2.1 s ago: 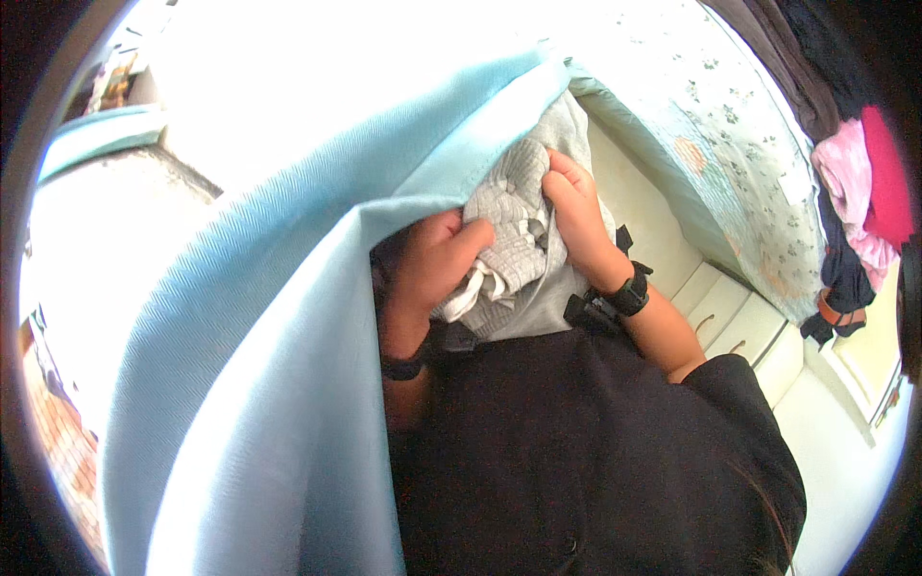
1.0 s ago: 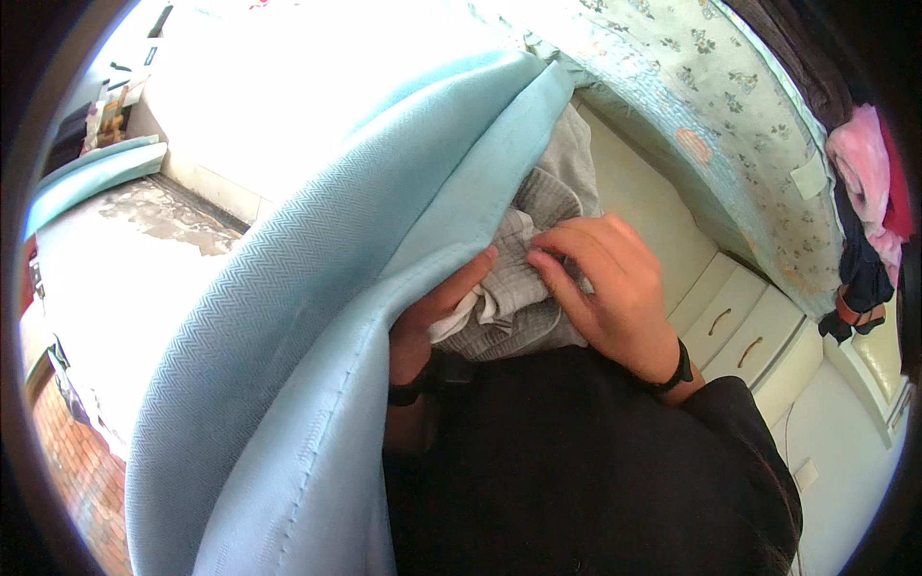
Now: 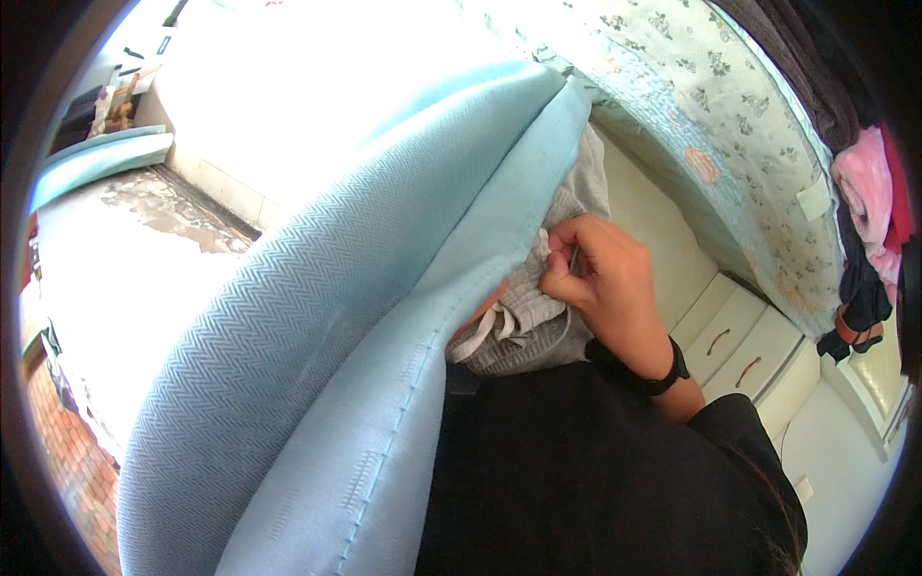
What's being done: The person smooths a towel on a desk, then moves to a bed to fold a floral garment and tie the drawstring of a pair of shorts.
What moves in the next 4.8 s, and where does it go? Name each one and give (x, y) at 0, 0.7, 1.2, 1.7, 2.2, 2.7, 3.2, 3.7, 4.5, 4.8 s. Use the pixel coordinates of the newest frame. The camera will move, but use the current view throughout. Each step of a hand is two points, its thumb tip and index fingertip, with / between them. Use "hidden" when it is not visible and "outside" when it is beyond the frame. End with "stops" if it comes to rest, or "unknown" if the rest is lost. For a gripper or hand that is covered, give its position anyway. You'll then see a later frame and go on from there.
grey shorts with white drawstring: (536, 288) (537, 282) (533, 285) (536, 283) (535, 304) (535, 296) (530, 311) (535, 301) (533, 301) (542, 299)
left hand: (489, 266)/(485, 240) (491, 268)/(488, 242) (496, 270)/(491, 246) (493, 267)/(489, 245) (494, 271)/(498, 252) (494, 258)/(495, 229) (515, 263)/(515, 254) (519, 259)/(513, 224) (488, 255)/(498, 233) (474, 244)/(487, 224)
right hand: (553, 257)/(560, 243) (552, 265)/(565, 255) (546, 265)/(559, 252) (552, 268)/(557, 255) (531, 260)/(544, 246) (542, 262)/(557, 242) (528, 289)/(532, 268) (555, 216)/(539, 213) (587, 206)/(590, 199) (668, 186)/(659, 174)

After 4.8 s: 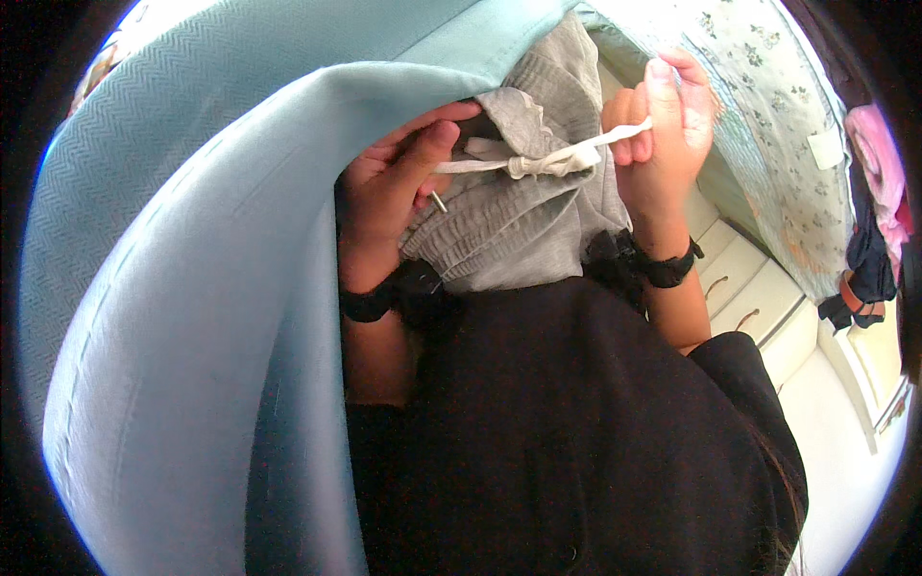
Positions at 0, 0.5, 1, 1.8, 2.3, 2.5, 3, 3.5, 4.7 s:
grey shorts with white drawstring: (526, 184) (526, 186) (527, 187) (550, 178) (528, 151) (542, 202) (553, 177) (553, 181) (540, 178)
left hand: (446, 122)/(463, 106) (444, 125)/(466, 113) (408, 138)/(432, 142) (528, 181)/(522, 161) (502, 175)/(498, 164) (508, 175)/(504, 127) (551, 167)/(526, 160) (531, 186)/(520, 183) (493, 178)/(495, 191)
right hand: (672, 71)/(661, 57) (809, 114)/(806, 99) (773, 91)/(767, 70) (595, 183)/(602, 142) (548, 247)/(524, 241) (557, 137)/(521, 115) (684, 117)/(701, 98) (675, 111)/(683, 103) (667, 142)/(631, 105)

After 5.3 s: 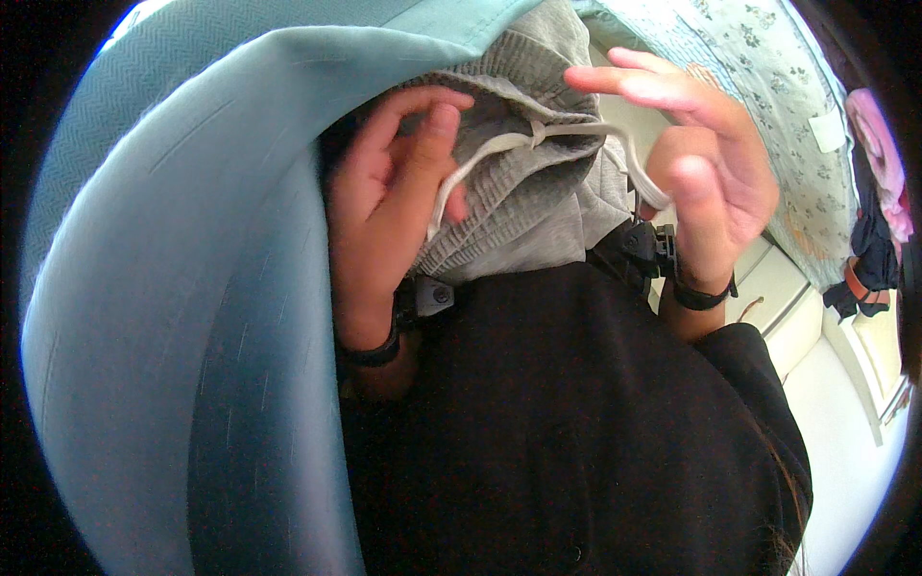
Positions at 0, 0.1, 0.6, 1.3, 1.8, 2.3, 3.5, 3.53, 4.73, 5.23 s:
grey shorts with white drawstring: (521, 158) (516, 161) (512, 172) (517, 170) (512, 177) (506, 176) (501, 184) (502, 184) (527, 171) (518, 144)
left hand: (447, 124)/(459, 108) (440, 125)/(446, 112) (481, 171)/(467, 109) (523, 191)/(498, 145) (495, 174)/(471, 114) (456, 151)/(441, 109) (471, 153)/(475, 157) (471, 148)/(475, 155) (513, 168)/(512, 146) (519, 173)/(491, 127)
right hand: (705, 167)/(637, 72) (700, 141)/(634, 80) (581, 168)/(553, 155) (553, 153)/(536, 35) (538, 123)/(550, 17) (525, 116)/(535, 4) (490, 160)/(461, 121) (493, 153)/(475, 108) (553, 129)/(534, 81) (549, 174)/(518, 144)

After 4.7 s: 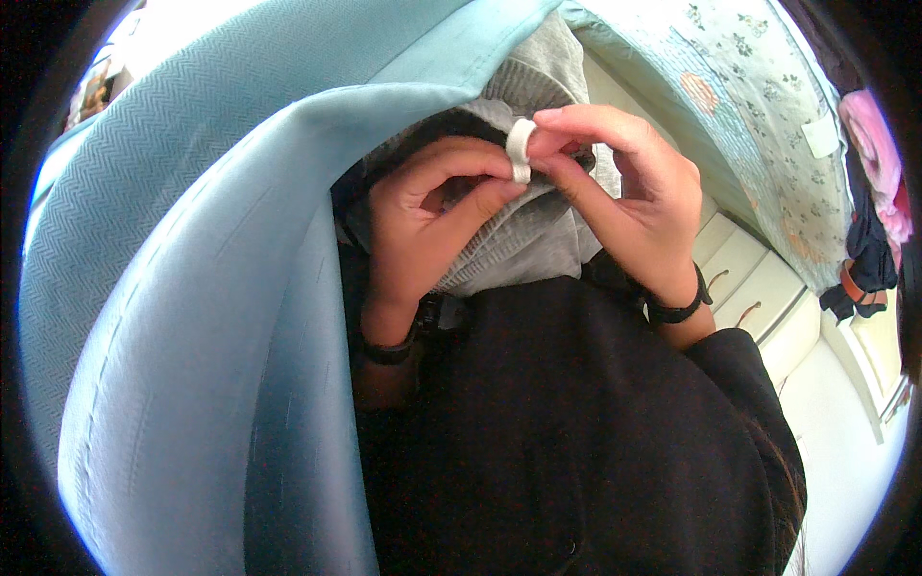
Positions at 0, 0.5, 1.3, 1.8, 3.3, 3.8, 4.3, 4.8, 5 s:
grey shorts with white drawstring: (521, 194) (514, 168) (538, 105) (529, 94) (510, 191) stops
left hand: (510, 189)/(508, 168) (515, 195)/(488, 151) (492, 196)/(463, 184) (480, 175)/(458, 162) (492, 181)/(482, 171) (490, 181)/(483, 176) (503, 173)/(482, 158) (491, 158)/(474, 129) (489, 155)/(478, 134)
right hand: (546, 154)/(528, 112) (543, 197)/(513, 171) (495, 147)/(471, 171) (481, 146)/(474, 139) (495, 136)/(502, 129) unknown

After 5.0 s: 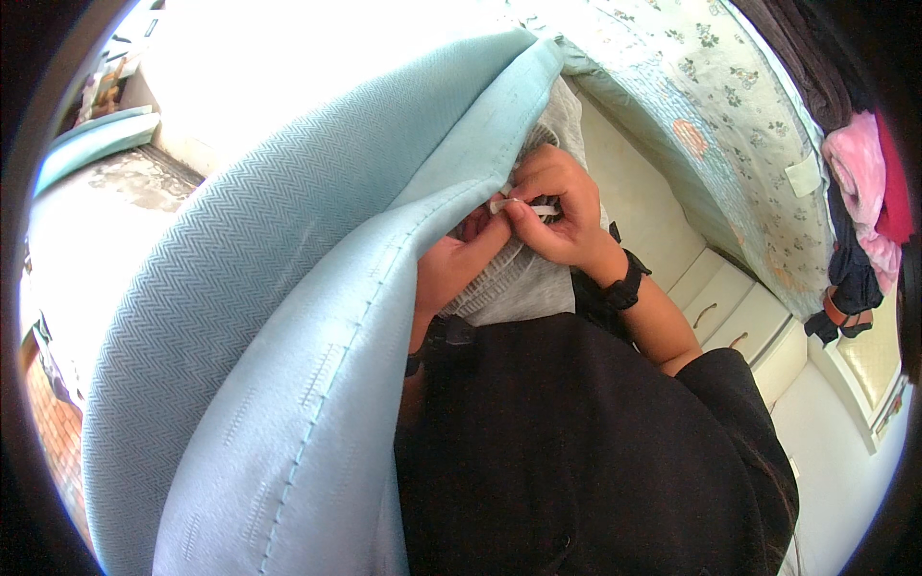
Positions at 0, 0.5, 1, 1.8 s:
right hand: (504, 204)/(517, 194) (502, 200)/(516, 192) (505, 194)/(518, 184) (512, 185)/(522, 176)

